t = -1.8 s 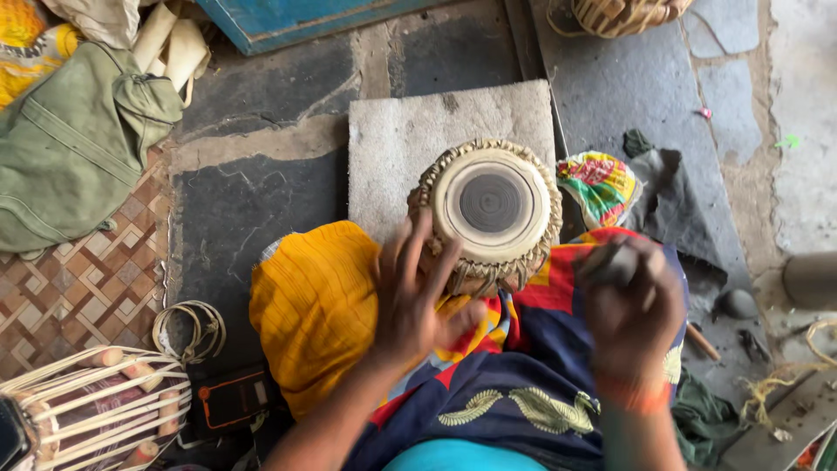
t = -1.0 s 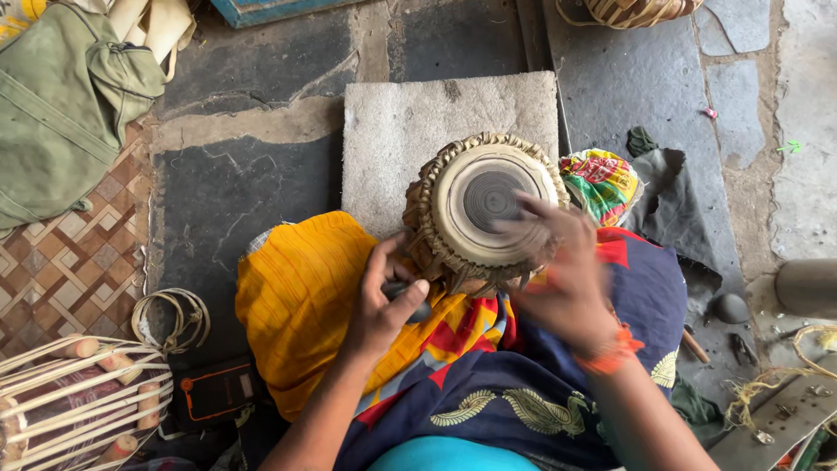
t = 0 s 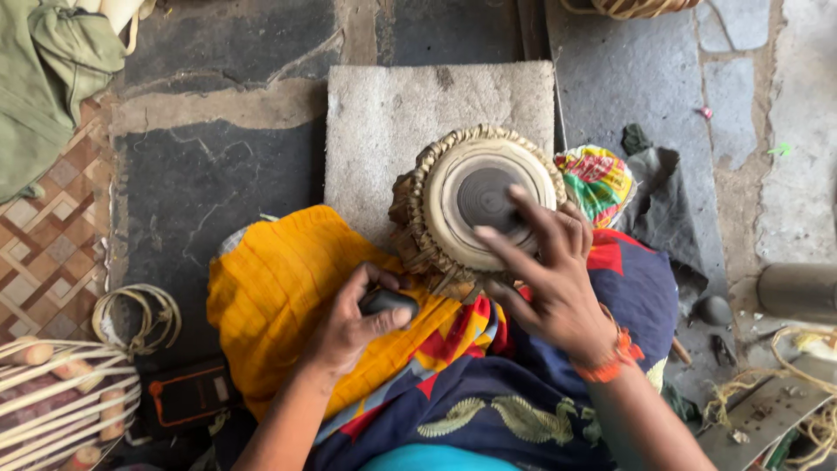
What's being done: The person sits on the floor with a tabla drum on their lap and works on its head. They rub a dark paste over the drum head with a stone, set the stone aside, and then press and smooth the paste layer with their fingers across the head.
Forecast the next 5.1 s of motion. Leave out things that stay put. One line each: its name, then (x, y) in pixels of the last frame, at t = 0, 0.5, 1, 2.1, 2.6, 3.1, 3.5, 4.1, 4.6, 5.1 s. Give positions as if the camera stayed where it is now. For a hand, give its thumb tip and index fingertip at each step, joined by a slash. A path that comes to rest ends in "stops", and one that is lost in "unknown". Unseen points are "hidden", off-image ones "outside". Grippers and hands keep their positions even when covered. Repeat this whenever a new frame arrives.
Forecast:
smooth dark rubbing stone: (388, 305) (380, 311) (390, 304) (388, 306) (395, 318) (376, 324) (383, 288) (394, 235) (404, 189) hidden
left hand: (401, 311)/(390, 288) (398, 305)/(390, 296) (409, 304)/(400, 295) (400, 308)/(392, 281) (392, 307)/(400, 294) (380, 280)/(381, 262) (469, 295)/(393, 209) (415, 245)/(392, 161) (421, 144)/(424, 134) (520, 190)/(535, 185)
right hand: (492, 293)/(501, 232) (507, 298)/(530, 215) (539, 281)/(537, 195) (519, 291)/(524, 207) (502, 300)/(509, 221) (515, 283)/(527, 192) (500, 319)/(505, 220) (546, 269)/(566, 187) (482, 268)/(479, 218) (485, 279)/(561, 184)

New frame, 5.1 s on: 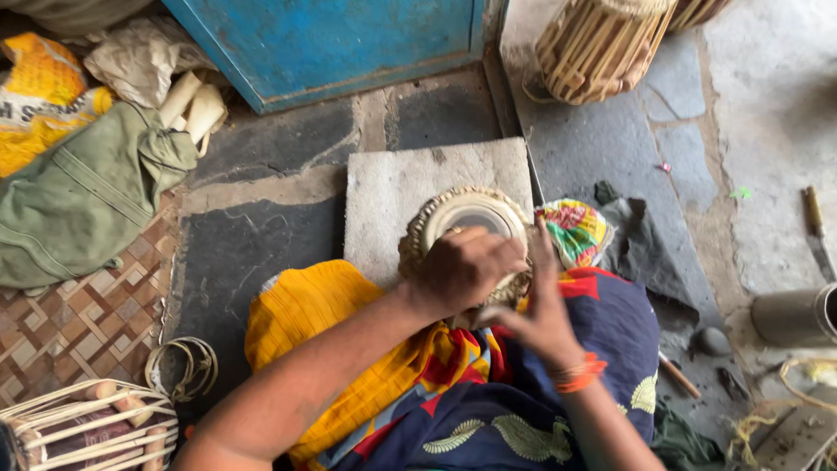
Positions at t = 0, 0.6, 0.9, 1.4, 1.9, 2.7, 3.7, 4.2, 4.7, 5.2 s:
small tabla drum with braided rim: (468, 249) (441, 240) (448, 243) (445, 244) (466, 260) (475, 282) (472, 258) (459, 250) stops
left hand: (502, 231)/(514, 227) (505, 219)/(500, 210) (476, 174)/(471, 169) (504, 208)/(508, 199) (458, 169)/(464, 165) (471, 236)/(465, 220) (472, 195)/(463, 189) (526, 202)/(524, 193) (511, 208)/(511, 199) (505, 199)/(504, 191)
right hand: (480, 307)/(533, 224) (440, 294)/(506, 216) (443, 297)/(506, 216) (453, 304)/(504, 225) (472, 331)/(534, 246) (502, 338)/(510, 284) (488, 336)/(511, 258) (477, 308)/(520, 237) (480, 302)/(515, 239) (488, 301)/(517, 233)

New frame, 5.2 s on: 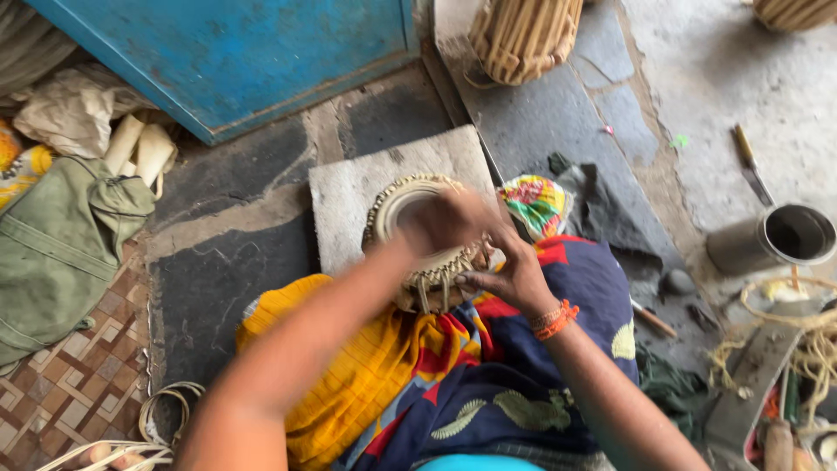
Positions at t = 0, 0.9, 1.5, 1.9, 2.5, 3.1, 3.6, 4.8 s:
left hand: (463, 185)/(461, 177) (479, 179)/(472, 170) (470, 183)/(459, 176) (465, 198)/(455, 189) (515, 214)/(503, 204) (468, 185)/(458, 179) (490, 174)/(484, 172) (383, 257)/(389, 256)
right hand: (465, 283)/(480, 214) (470, 281)/(483, 223) (471, 276)/(488, 205) (475, 272)/(486, 212) (481, 271)/(493, 213) (478, 273)/(493, 208) (486, 265)/(498, 208) (442, 279)/(435, 232)

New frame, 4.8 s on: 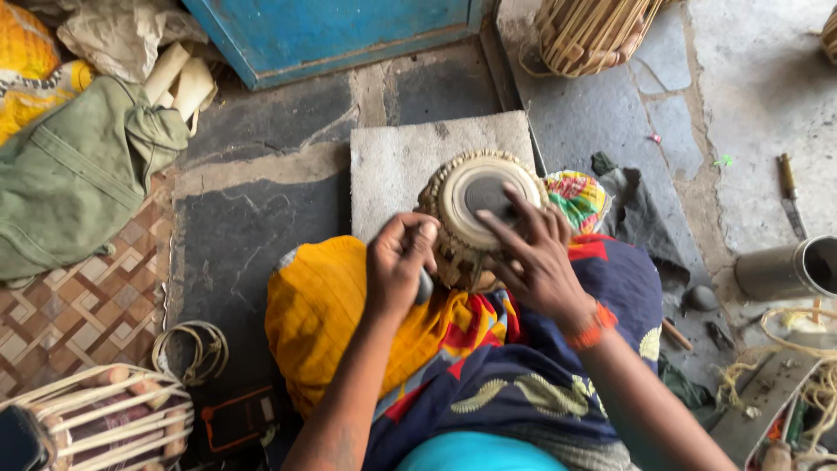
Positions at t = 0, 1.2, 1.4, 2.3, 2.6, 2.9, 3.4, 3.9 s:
small tabla drum with braided rim: (481, 213) (491, 225) (505, 226) (500, 231) (503, 240) (505, 242) (507, 234) (505, 233)
smooth dark rubbing stone: (421, 285) (467, 221) (476, 209) hidden hidden hidden hidden (522, 208)
left hand: (430, 228)/(434, 229) (457, 189)/(450, 173) (469, 173)/(472, 162) (458, 185)/(472, 170) (469, 196)/(475, 179) (472, 194)/(476, 178) (476, 184)/(485, 166) (467, 185)/(479, 167)
right hand: (488, 258)/(491, 210) (490, 178)/(507, 174) (477, 190)/(489, 179) (481, 209)/(482, 182) (479, 217)/(486, 193) (485, 219)/(497, 208) (497, 225)/(511, 211) (501, 204)/(519, 188)

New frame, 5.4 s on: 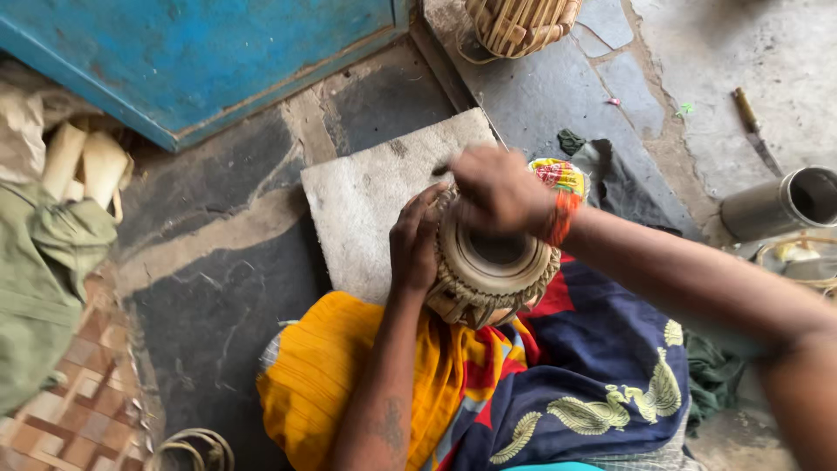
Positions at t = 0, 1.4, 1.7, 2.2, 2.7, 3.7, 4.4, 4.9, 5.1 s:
right hand: (461, 221)/(447, 193) (463, 242)/(461, 221) (476, 240)/(472, 226) (480, 270)/(482, 248) (475, 236)/(484, 202) (462, 270)/(465, 246) (448, 251)/(431, 220) (441, 267)/(429, 235) (439, 228)/(438, 192)

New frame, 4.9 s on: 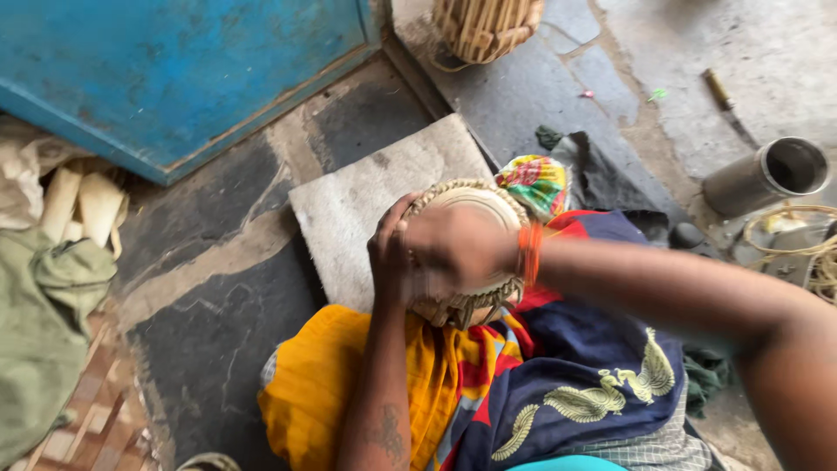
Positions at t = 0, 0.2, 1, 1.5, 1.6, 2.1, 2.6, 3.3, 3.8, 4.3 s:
smooth dark rubbing stone: hidden (441, 209) hidden hidden hidden hidden hidden hidden hidden (470, 214)
right hand: (424, 276)/(409, 246) (419, 238)/(415, 204) (438, 275)/(433, 245) (458, 258)/(453, 222) (460, 286)/(464, 253) (442, 244)/(445, 217) (430, 251)/(415, 231) (431, 230)/(433, 202) (450, 264)/(451, 239) (454, 235)/(454, 207)

